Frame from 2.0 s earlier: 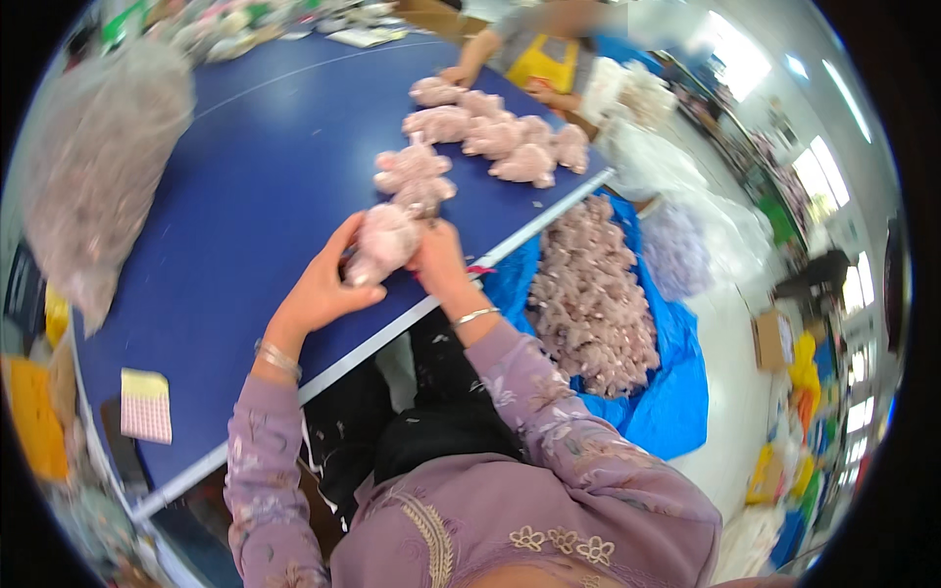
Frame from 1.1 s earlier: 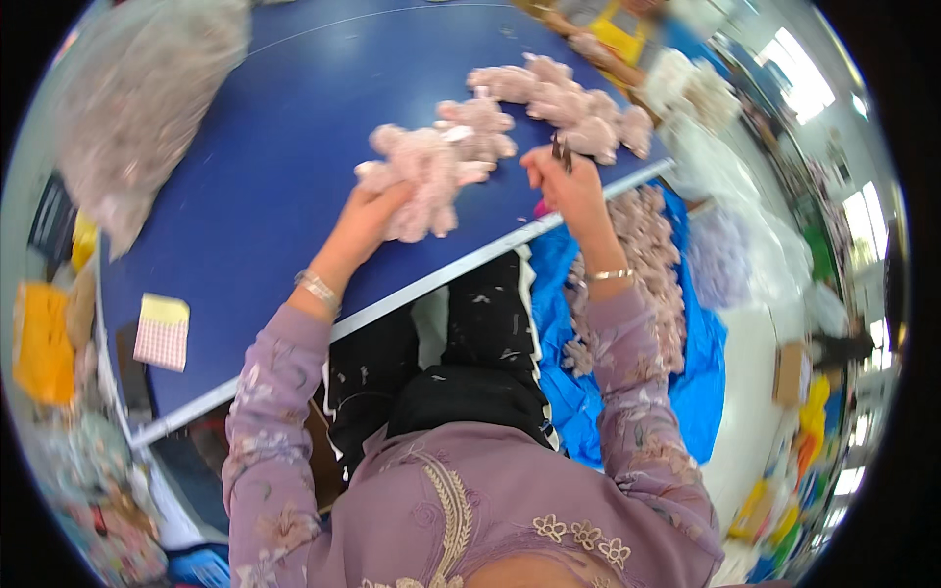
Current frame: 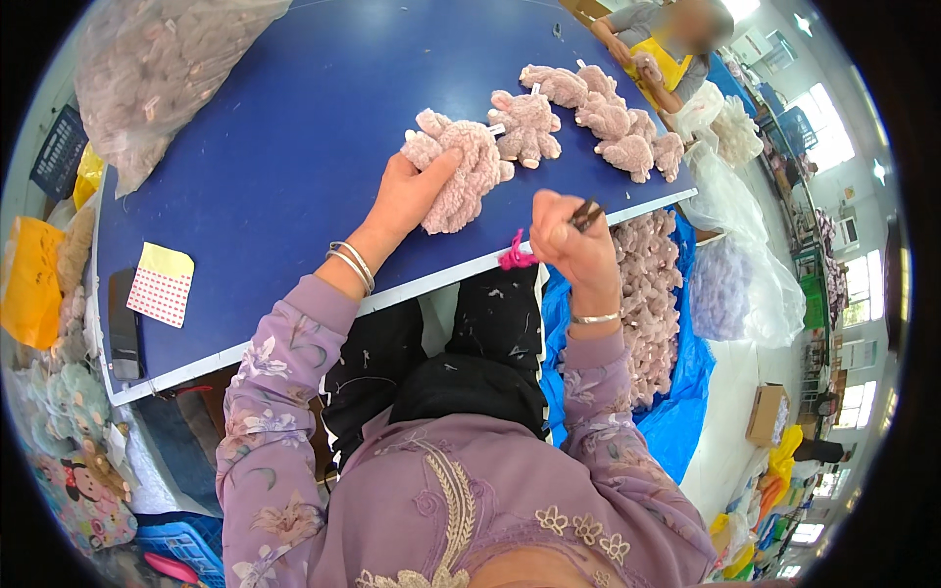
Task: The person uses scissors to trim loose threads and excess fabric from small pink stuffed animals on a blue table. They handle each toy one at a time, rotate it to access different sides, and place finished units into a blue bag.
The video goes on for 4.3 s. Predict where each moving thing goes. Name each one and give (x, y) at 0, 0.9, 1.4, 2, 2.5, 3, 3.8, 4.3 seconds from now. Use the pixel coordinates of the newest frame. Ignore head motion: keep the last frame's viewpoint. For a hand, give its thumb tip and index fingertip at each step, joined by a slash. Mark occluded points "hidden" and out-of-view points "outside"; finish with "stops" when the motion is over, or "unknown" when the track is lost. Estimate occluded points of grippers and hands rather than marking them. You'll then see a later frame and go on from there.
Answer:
thread snips with pink cord: (582, 219) (549, 183) (570, 219) (559, 205) (550, 194) (576, 165) (544, 182) (511, 223)
pink plush toy: (457, 171) (458, 179) (478, 188) (430, 155) (466, 163) (514, 168) (474, 164) (455, 151)
left hand: (455, 153)/(459, 152) (456, 151)/(453, 156) (472, 164)/(463, 163) (417, 123)/(412, 139) (458, 146)/(445, 159) (473, 170)/(463, 134) (468, 171)/(480, 156) (446, 141)/(455, 133)
right hand: (541, 221)/(547, 238) (519, 180)/(504, 197) (540, 218)/(545, 229) (556, 330)/(552, 327) (524, 196)/(520, 186) (536, 156)/(532, 155) (518, 180)/(516, 171) (476, 211)/(490, 206)

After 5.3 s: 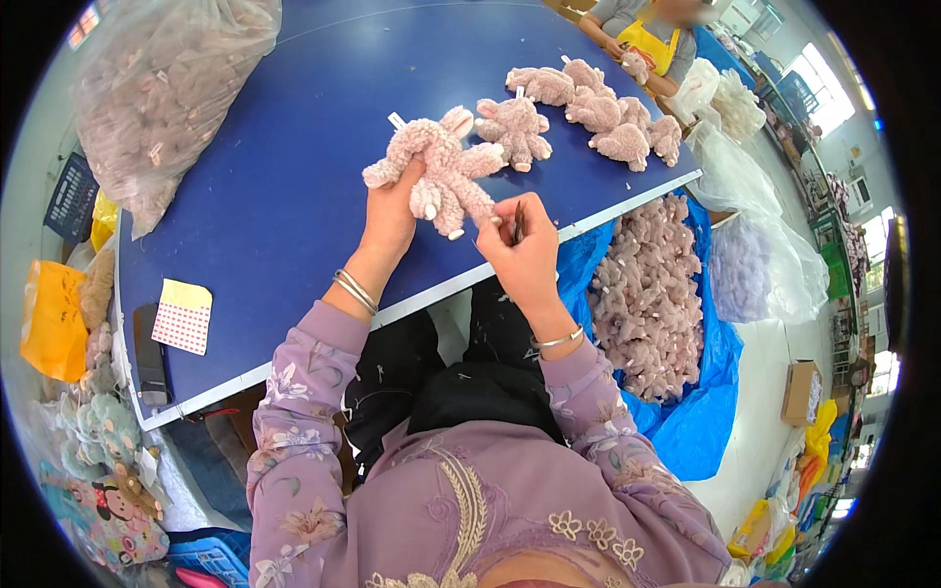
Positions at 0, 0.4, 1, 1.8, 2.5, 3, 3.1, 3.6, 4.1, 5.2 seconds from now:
thread snips with pink cord: (518, 225) (543, 222) (586, 207) (593, 213) (506, 123) (503, 160) (476, 177) (557, 192) (517, 171) (608, 152)
pink plush toy: (440, 169) (446, 176) (497, 193) hidden hidden hidden hidden hidden hidden hidden
pink plush toy: (515, 131) (515, 131) (515, 131) (515, 131) (443, 117) (400, 144) (402, 145) (397, 144) (425, 159) hidden
pink plush toy: (622, 144) (622, 144) (622, 144) (622, 144) (622, 144) (622, 144) (622, 144) (622, 144) (622, 144) (578, 142)
left hand: (421, 157)/(429, 147) (431, 163)/(439, 155) (452, 170)/(456, 180) (519, 471)/(574, 460) (388, 136)/(397, 162) (409, 145)/(414, 127) (409, 145)/(416, 128) (399, 142)/(410, 129) (423, 155)/(435, 140) (434, 166)/(456, 168)
right hand: (482, 224)/(498, 219) (519, 208)/(518, 219) (570, 198)/(563, 202) (578, 199)/(560, 203) (479, 124)/(477, 131) (449, 164)/(461, 142) (440, 178)/(450, 159) (514, 186)/(517, 203) (484, 162)/(484, 161) (591, 148)/(585, 149)

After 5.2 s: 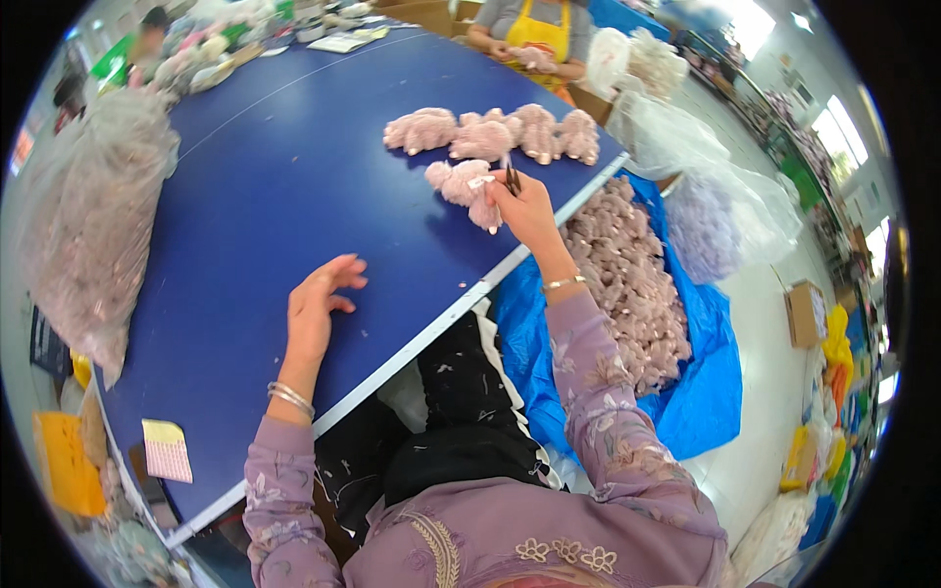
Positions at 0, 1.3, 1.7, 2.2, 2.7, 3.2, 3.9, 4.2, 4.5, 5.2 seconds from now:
thread snips with pink cord: (512, 182) (432, 247) (399, 280) (412, 265) (427, 245) (419, 256) (374, 273) (381, 272) (404, 264) (557, 205)
pink plush toy: (469, 190) (333, 288) (305, 283) (320, 284) (351, 284) (329, 279) (324, 278) (325, 280) (335, 284) hidden
left hand: (326, 269)/(352, 258) (331, 257)/(339, 249) (317, 252)/(312, 245) (323, 251)/(330, 250) (373, 285)/(356, 260) (354, 278)/(336, 276) (360, 283)/(340, 278) (363, 285)/(346, 279) (365, 288)/(354, 277) (375, 291)/(373, 284)
right hand: (492, 185)/(486, 188) (413, 236)/(398, 250) (364, 284)/(378, 275) (383, 263)/(374, 271) (397, 242)/(390, 256) (404, 243)/(402, 254) (367, 283)/(387, 278) (371, 279)/(389, 273) (393, 263)/(402, 272) (549, 186)/(531, 186)

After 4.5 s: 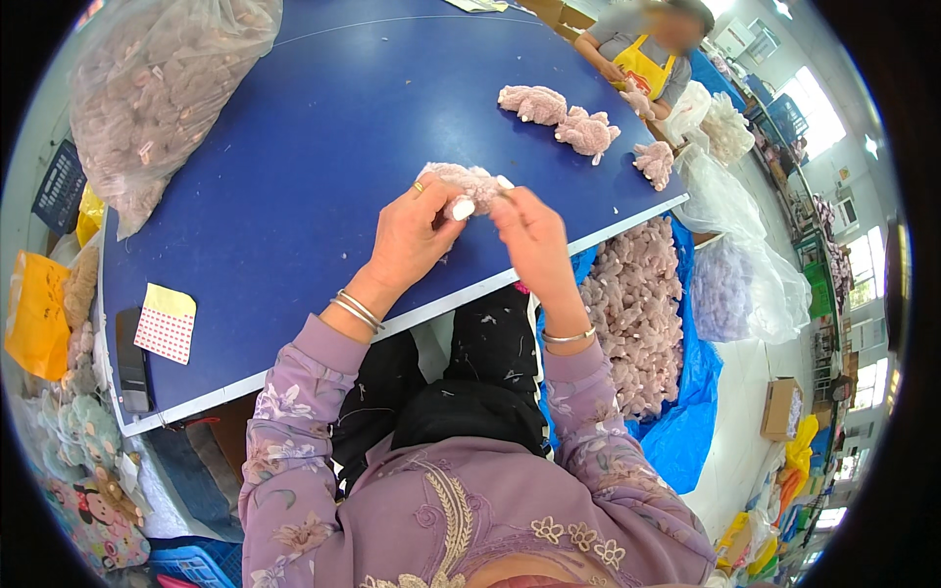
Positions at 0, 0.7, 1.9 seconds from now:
thread snips with pink cord: (510, 203) (632, 208) (548, 154)
pink plush toy: (532, 104) (532, 104) (430, 197)
left hand: (461, 214)/(457, 199) (464, 221)/(466, 214) (428, 183)/(411, 164)
right hand: (503, 198)/(503, 210) (632, 189)/(614, 185) (521, 142)/(515, 153)

